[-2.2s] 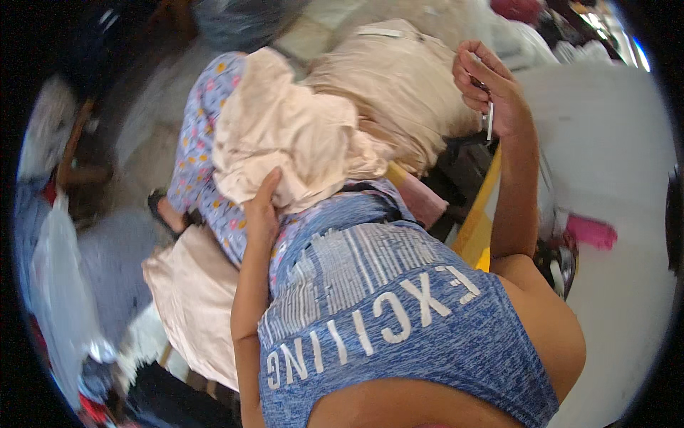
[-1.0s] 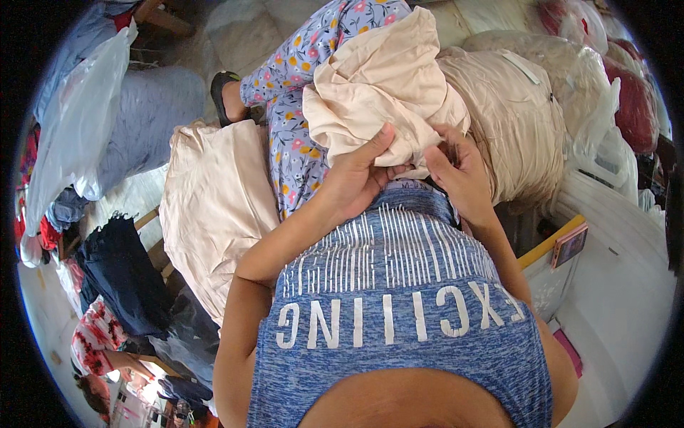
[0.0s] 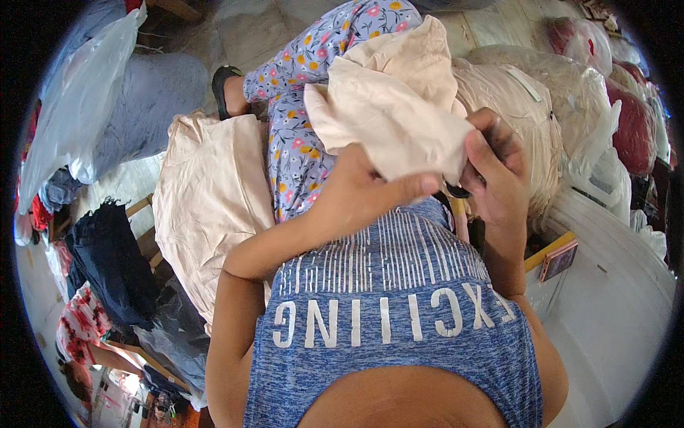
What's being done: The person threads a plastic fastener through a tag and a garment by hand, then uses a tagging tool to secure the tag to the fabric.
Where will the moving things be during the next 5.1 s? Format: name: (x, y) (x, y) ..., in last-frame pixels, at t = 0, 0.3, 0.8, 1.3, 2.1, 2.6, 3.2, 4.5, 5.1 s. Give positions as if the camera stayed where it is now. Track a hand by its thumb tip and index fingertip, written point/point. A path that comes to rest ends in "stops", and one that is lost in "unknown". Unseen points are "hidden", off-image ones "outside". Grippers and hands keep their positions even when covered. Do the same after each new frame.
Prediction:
pale peach garment: (393, 105) (374, 86) (374, 74) (391, 70) (382, 82) (386, 86) (381, 93) (183, 284) (239, 118)
small metal thread snips: (481, 155) (458, 109) (433, 126) (434, 139) (435, 159) (440, 161) hidden hidden (348, 67)
left hand: (435, 178)/(435, 161) (413, 136)/(417, 134) (415, 118)/(401, 128) (430, 125)/(406, 128) (422, 133)/(400, 127) (424, 144)/(399, 136) (414, 116)/(416, 105) unknown
right hand: (468, 131)/(458, 139) (434, 105)/(433, 114) (421, 92)/(423, 94) (434, 116)/(429, 115) (437, 131)/(429, 145) (441, 132)/(435, 144) (436, 137)/(442, 109) unknown

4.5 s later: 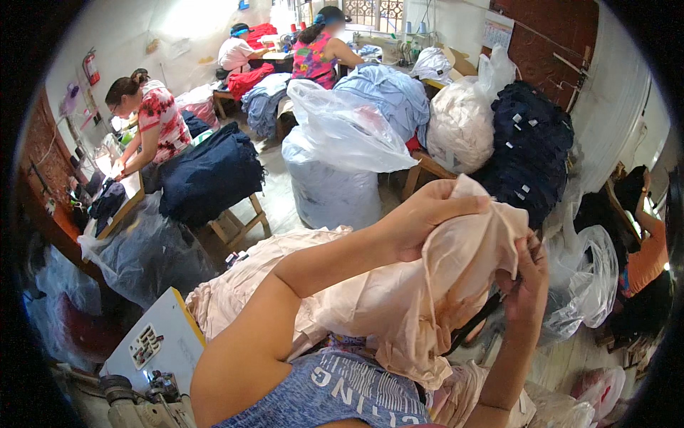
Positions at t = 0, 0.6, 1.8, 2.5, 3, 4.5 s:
pale peach garment: (444, 278) (398, 278) (404, 296) stops
small metal thread snips: hidden (450, 312) (428, 330) (429, 331) stops
left hand: (483, 198)/(487, 207) (413, 298)/(415, 299) (414, 332)/(417, 330) (412, 336)/(417, 330) (415, 337)/(419, 334) (418, 330)/(421, 326)
right hand: (520, 236)/(515, 238) (447, 303)/(447, 307) (424, 333)/(432, 332) (426, 335)/(435, 332) stops

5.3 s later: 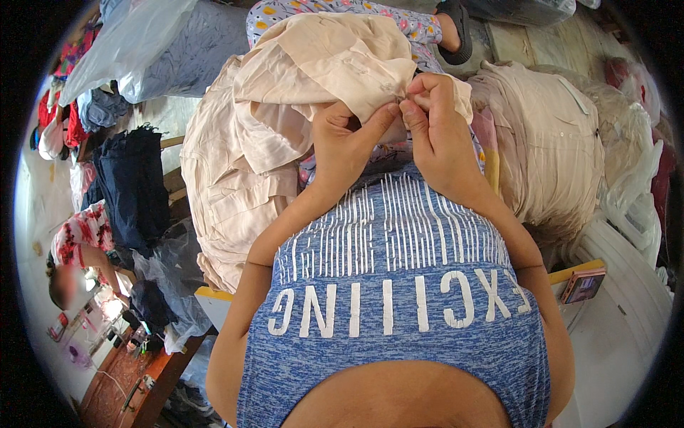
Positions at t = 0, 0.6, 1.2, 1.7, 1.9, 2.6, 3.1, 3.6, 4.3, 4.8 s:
small metal thread snips: (409, 97) (423, 89) (425, 76) (412, 98) (411, 98) (412, 98) (423, 96) (433, 94) (421, 98) (418, 99)
right hand: (407, 106)/(415, 89) (414, 105)/(418, 87) (405, 75)/(406, 73) (408, 109)/(418, 92) (409, 108)/(419, 93) (409, 105)/(421, 95) (409, 108)/(420, 102) (409, 95)/(402, 102) (423, 107)/(429, 93) (422, 104)/(428, 92)

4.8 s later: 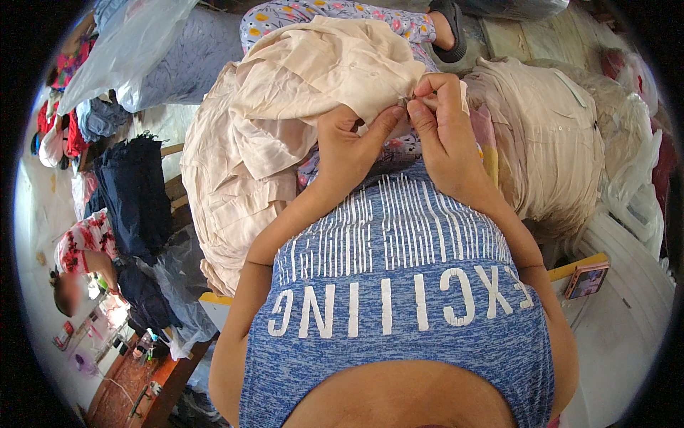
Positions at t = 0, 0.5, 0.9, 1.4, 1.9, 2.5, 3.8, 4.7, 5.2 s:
small metal thread snips: (411, 100) (409, 102) (419, 101) (431, 100) (423, 95) (410, 96) (434, 98) (412, 104) (408, 103)
left hand: (392, 117)/(391, 98) (398, 115)/(398, 102) (398, 117)/(398, 106) (388, 105)/(389, 97) (389, 106)/(393, 103) (393, 111)/(394, 103) (382, 105)/(384, 96) (395, 113)/(398, 105) (395, 116)/(398, 106)
right hand: (416, 104)/(422, 92) (413, 107)/(420, 94) (410, 109)/(419, 98) (406, 101)/(401, 108) (421, 82)/(425, 65) (413, 104)/(419, 89) (409, 102)/(402, 103) (411, 114)/(418, 97) (412, 113)/(419, 96)

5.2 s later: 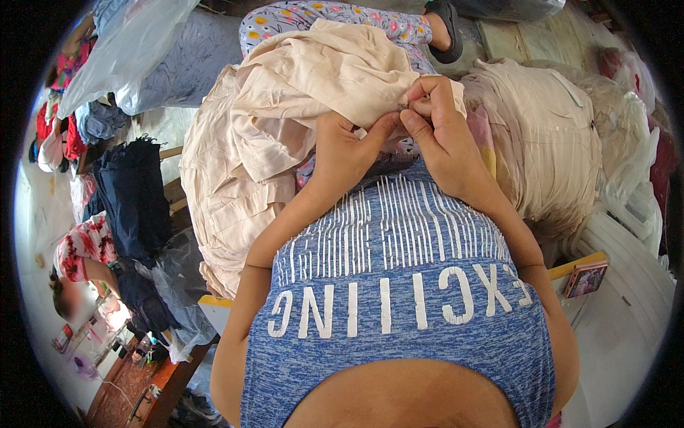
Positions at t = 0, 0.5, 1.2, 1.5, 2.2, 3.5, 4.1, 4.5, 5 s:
small metal thread snips: (406, 105) (409, 106) (426, 105) (420, 74) (406, 95) (422, 90) (404, 96) (404, 98) (424, 80)
left hand: (394, 118)/(396, 107) (398, 119)/(400, 108) (384, 112)/(383, 106) (393, 122)/(391, 113) (387, 116)/(388, 96) (395, 135)/(389, 115) (385, 112)/(386, 99) stops
right hand: (410, 115)/(417, 98) (410, 116)/(415, 99) (402, 106)/(395, 106) (398, 72)/(397, 69) (408, 104)/(412, 90) (395, 92)/(397, 92) (405, 105)/(410, 88) (405, 108)/(410, 92) (409, 98)/(412, 77)

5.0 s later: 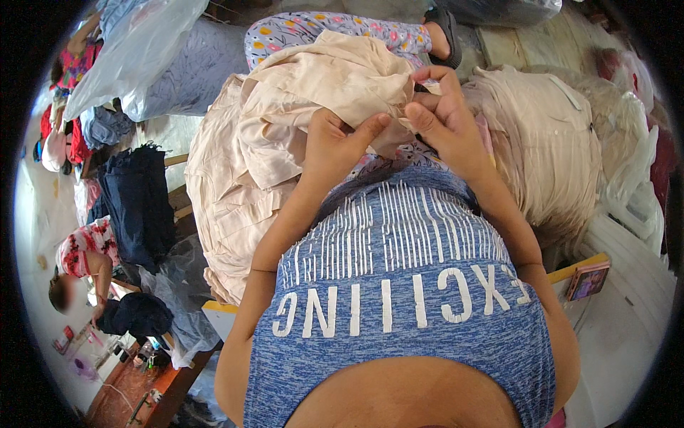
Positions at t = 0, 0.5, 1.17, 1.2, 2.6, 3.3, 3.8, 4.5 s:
small metal thread snips: (422, 89) (418, 109) (397, 106) (397, 106) (419, 102) (392, 109) (393, 111) (417, 116)
left hand: (386, 118)/(387, 112) (373, 134)/(366, 129) (376, 120)/(377, 104) (377, 120)/(378, 104) (382, 141)/(377, 130) (376, 122)/(378, 111) (379, 126)/(382, 115) (378, 123)/(375, 116)
right hand: (408, 107)/(410, 86) (394, 111)/(400, 112) (395, 115)/(404, 97) (396, 115)/(404, 98) (390, 109)/(394, 110) (396, 119)/(399, 103) (395, 119)/(399, 105) (389, 115)/(392, 113)

